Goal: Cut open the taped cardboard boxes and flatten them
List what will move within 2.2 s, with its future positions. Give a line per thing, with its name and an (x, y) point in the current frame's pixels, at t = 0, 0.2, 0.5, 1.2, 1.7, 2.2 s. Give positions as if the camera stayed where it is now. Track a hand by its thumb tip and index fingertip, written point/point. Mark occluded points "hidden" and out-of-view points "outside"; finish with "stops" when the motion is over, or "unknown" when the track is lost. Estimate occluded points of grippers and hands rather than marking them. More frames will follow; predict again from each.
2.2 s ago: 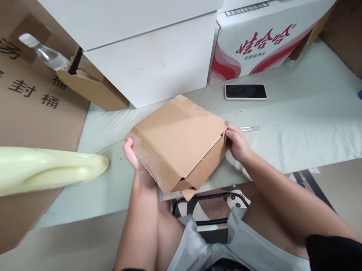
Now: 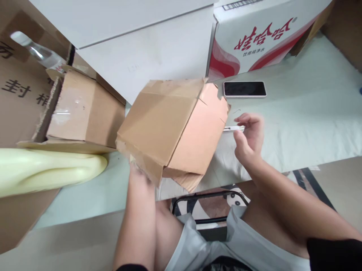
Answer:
white utility knife: (234, 129) (245, 127) stops
right hand: (233, 132)/(236, 125) (210, 154)/(215, 133) (197, 147)/(207, 122) (199, 142)/(207, 122) (206, 142)/(212, 117) (211, 138)/(216, 116)

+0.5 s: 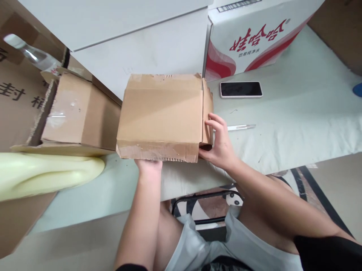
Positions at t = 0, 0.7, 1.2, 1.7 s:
left hand: (131, 137)/(141, 130) (129, 137)/(136, 124) (128, 136)/(140, 127) unknown
right hand: (195, 148)/(204, 123) (196, 143)/(204, 123) (203, 142)/(209, 118) (208, 138)/(213, 116)

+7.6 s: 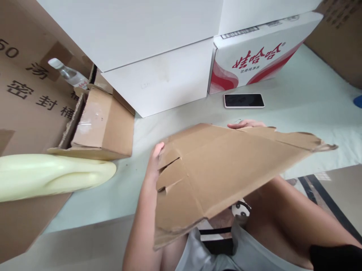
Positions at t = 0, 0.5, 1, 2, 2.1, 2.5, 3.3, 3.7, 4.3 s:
brown cardboard box with open flaps: hidden (237, 141) (222, 111) (179, 95) (217, 57) outside (328, 40) stops
small taped cardboard box: (99, 124) (99, 124) (99, 124) (99, 124) (99, 124) (99, 124) (99, 124) (99, 124) (111, 130)

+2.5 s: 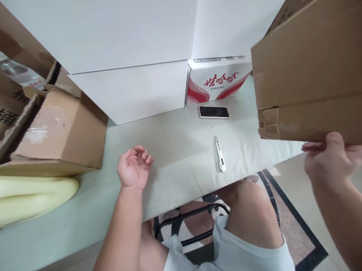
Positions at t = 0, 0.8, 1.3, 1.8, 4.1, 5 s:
brown cardboard box with open flaps: (311, 79) (263, 77) stops
small taped cardboard box: (61, 134) (61, 134) (61, 134) (76, 139) (119, 164) (155, 165)
left hand: (132, 149)/(141, 152) (129, 149)/(138, 152) (108, 161)/(121, 162) (84, 189)/(84, 200) unknown
right hand: (321, 134)/(336, 135) (250, 111)/(254, 107) (148, 137)/(142, 136) (77, 159)/(83, 152) (179, 185)/(164, 159) (188, 180)/(170, 164)

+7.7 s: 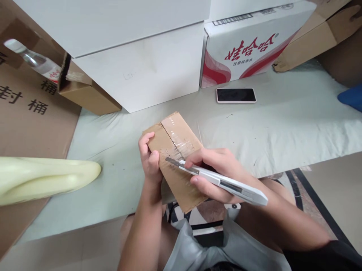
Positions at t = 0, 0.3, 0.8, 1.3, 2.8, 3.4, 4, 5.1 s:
small taped cardboard box: (178, 160) (178, 159) (178, 159) (178, 159) (179, 160) (181, 160) (184, 164) (184, 165)
white utility knife: (218, 181) (218, 179) (216, 179) (216, 179) (224, 172) (222, 175) (221, 173) (216, 179)
left hand: (155, 151)/(151, 135) (155, 152)/(151, 135) (156, 151)/(152, 135) (155, 151)/(151, 135) (154, 152)/(154, 134) (154, 151)/(153, 134) (160, 154)/(156, 139) (161, 155)/(158, 139)
right hand: (189, 181)/(189, 173) (189, 180)/(189, 172) (188, 179)/(188, 172) (188, 178)/(189, 172) (199, 172)/(199, 167) (194, 175)/(196, 168) (193, 167)/(197, 161) (192, 169)/(196, 166)

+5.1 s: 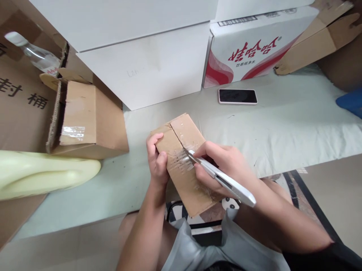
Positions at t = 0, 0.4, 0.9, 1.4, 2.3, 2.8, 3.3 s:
white utility knife: (221, 177) (229, 177) (234, 175) (226, 174) (227, 177) (230, 173) (228, 173)
right hand: (196, 166)/(200, 164) (201, 168)/(206, 164) (210, 164)/(213, 161) (203, 166)/(206, 160) (203, 169)/(207, 165) (206, 164)/(208, 158) (203, 165)/(205, 160)

